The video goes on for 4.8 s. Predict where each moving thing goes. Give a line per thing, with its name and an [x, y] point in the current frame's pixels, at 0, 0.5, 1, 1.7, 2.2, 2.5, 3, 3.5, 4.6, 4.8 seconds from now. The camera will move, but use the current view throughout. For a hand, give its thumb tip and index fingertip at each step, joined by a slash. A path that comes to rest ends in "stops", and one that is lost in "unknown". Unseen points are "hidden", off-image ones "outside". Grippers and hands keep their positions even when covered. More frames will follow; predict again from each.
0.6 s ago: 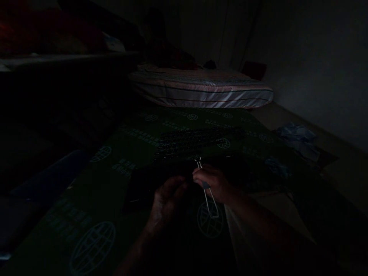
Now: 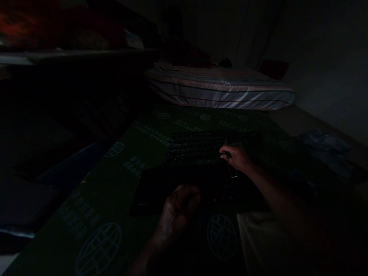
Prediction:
wire keycap puller with dark grip: [229, 156] [225, 156] [225, 155] [226, 156] [250, 167] [241, 185] [233, 190] [222, 189] [228, 199] [228, 198]
left hand: [197, 198]/[200, 195] [198, 198]/[201, 196] [198, 198]/[201, 196] [198, 198]/[201, 195] [200, 200]/[203, 197] [200, 199]/[203, 197] [200, 199]/[204, 197] [201, 200]/[205, 196] [214, 201]/[216, 186] [215, 201]/[217, 189]
right hand: [222, 157]/[220, 156] [220, 157]/[217, 157] [219, 157]/[216, 156] [219, 156]/[217, 155] [235, 162]/[230, 164] [224, 183]/[227, 194] [215, 187]/[219, 195] [210, 186]/[214, 196] [212, 196]/[216, 203] [212, 194]/[217, 203]

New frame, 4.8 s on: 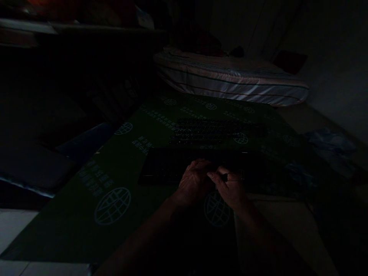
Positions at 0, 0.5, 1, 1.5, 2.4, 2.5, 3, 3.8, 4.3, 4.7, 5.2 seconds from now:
wire keycap puller with dark grip: [224, 177] [221, 167] [227, 172] [234, 168] [228, 182] [225, 184] [222, 181] [231, 139] [230, 140] [231, 140] [233, 139]
black keycap: hidden hidden hidden hidden [211, 170] [209, 172] [208, 173] [224, 140] [224, 141] [224, 140] hidden
left hand: [212, 181]/[215, 170] [211, 182]/[215, 176] [212, 183]/[216, 178] [211, 180]/[214, 179] [210, 175]/[213, 174] [210, 175]/[213, 172] [209, 175]/[213, 174] stops
right hand: [210, 172]/[214, 181] [208, 164]/[211, 175] [213, 168]/[216, 178] [221, 163]/[221, 174] [217, 176]/[212, 178] [215, 176]/[209, 180] [214, 177]/[207, 178] [225, 143]/[223, 139] [226, 143]/[223, 140] [227, 143]/[223, 140] [226, 140]/[225, 138]

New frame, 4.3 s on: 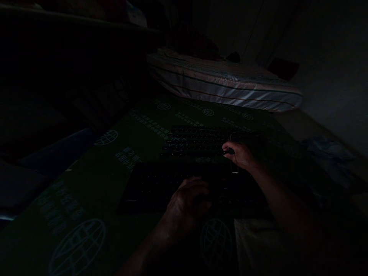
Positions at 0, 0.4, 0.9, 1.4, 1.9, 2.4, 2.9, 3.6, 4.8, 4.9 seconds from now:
wire keycap puller with dark grip: [231, 152] [231, 152] [235, 151] [266, 179] [245, 193] [236, 190] [236, 191] [246, 198] [241, 209] [236, 207]
left hand: [208, 204]/[211, 196] [208, 205]/[210, 196] [207, 204]/[210, 196] [209, 205]/[212, 198] [209, 204]/[213, 199] [209, 203]/[214, 197] [218, 208]/[223, 201] [220, 204]/[223, 203] [213, 192]/[215, 193] [213, 192]/[216, 194]
right hand: [226, 155]/[223, 152] [227, 155]/[223, 152] [227, 152]/[226, 150] [246, 171]/[242, 177] [228, 187]/[228, 197] [221, 185]/[223, 198] [222, 185]/[222, 192] [234, 185]/[229, 199] [228, 199]/[219, 194] [222, 201]/[218, 195]

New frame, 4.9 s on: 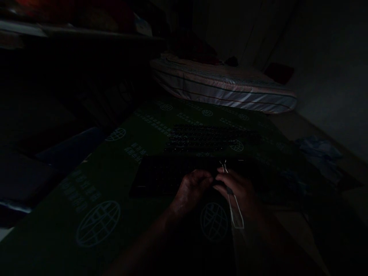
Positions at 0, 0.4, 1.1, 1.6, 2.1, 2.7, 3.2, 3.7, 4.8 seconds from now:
wire keycap puller with dark grip: [229, 191] [226, 190] [237, 150] [235, 150] [234, 150] [238, 149] [260, 173] [243, 178] [244, 181]
black keycap: [213, 182] [212, 181] [228, 148] [226, 149] [226, 148] hidden hidden hidden hidden
left hand: [211, 179]/[213, 181] [212, 181]/[211, 182] [211, 183]/[211, 178] [211, 184]/[211, 178] [211, 184]/[211, 179] [211, 185]/[211, 178] [212, 185]/[217, 183] [213, 186]/[218, 184] [224, 189]/[226, 186]
right hand: [218, 186]/[214, 181] [214, 187]/[212, 183] [230, 151]/[228, 149] [228, 151]/[225, 149] [228, 151]/[225, 149] [230, 148]/[228, 142] [243, 166]/[241, 175] [230, 172]/[229, 184] [233, 173]/[229, 184]

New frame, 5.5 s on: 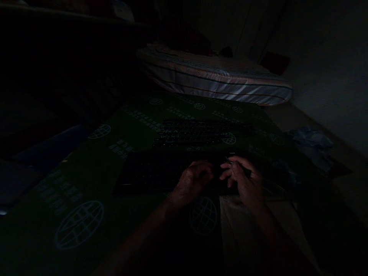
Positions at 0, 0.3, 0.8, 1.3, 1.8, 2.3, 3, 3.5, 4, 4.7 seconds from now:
wire keycap puller with dark grip: [247, 172] [247, 174] [226, 185] [239, 147] [233, 143] [232, 143] [232, 144] [236, 141] [255, 168] [250, 172]
black keycap: [213, 172] [212, 172] [212, 176] [228, 143] [224, 142] [224, 142] [224, 142] hidden hidden hidden
right hand: [234, 164]/[229, 162] [234, 168]/[225, 162] [216, 180]/[211, 176] [228, 147]/[225, 143] [226, 144]/[224, 140] [226, 144]/[223, 140] [226, 144]/[223, 140] [228, 140]/[227, 134] [236, 163]/[237, 172] [229, 175]/[236, 182]

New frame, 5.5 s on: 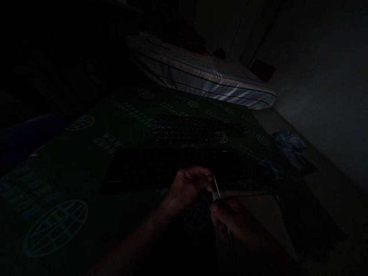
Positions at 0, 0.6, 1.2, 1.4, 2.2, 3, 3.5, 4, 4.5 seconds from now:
wire keycap puller with dark grip: [219, 204] [229, 217] [234, 219] [238, 206] [229, 169] [227, 168] [228, 172] [231, 172] [236, 167]
left hand: [213, 178]/[214, 179] [212, 181]/[213, 191] [216, 198]/[212, 213] [218, 194]/[216, 206] [218, 193]/[220, 198] [219, 197]/[221, 201] [210, 179]/[212, 177] [217, 181]/[219, 173] [215, 178]/[216, 180]
right hand: [209, 206]/[214, 225] [220, 219]/[215, 198] [225, 219]/[220, 212] [226, 209]/[223, 202] [222, 174]/[221, 175] [217, 174]/[219, 174] [219, 171]/[217, 175] [222, 171]/[220, 175] [226, 165]/[225, 177]

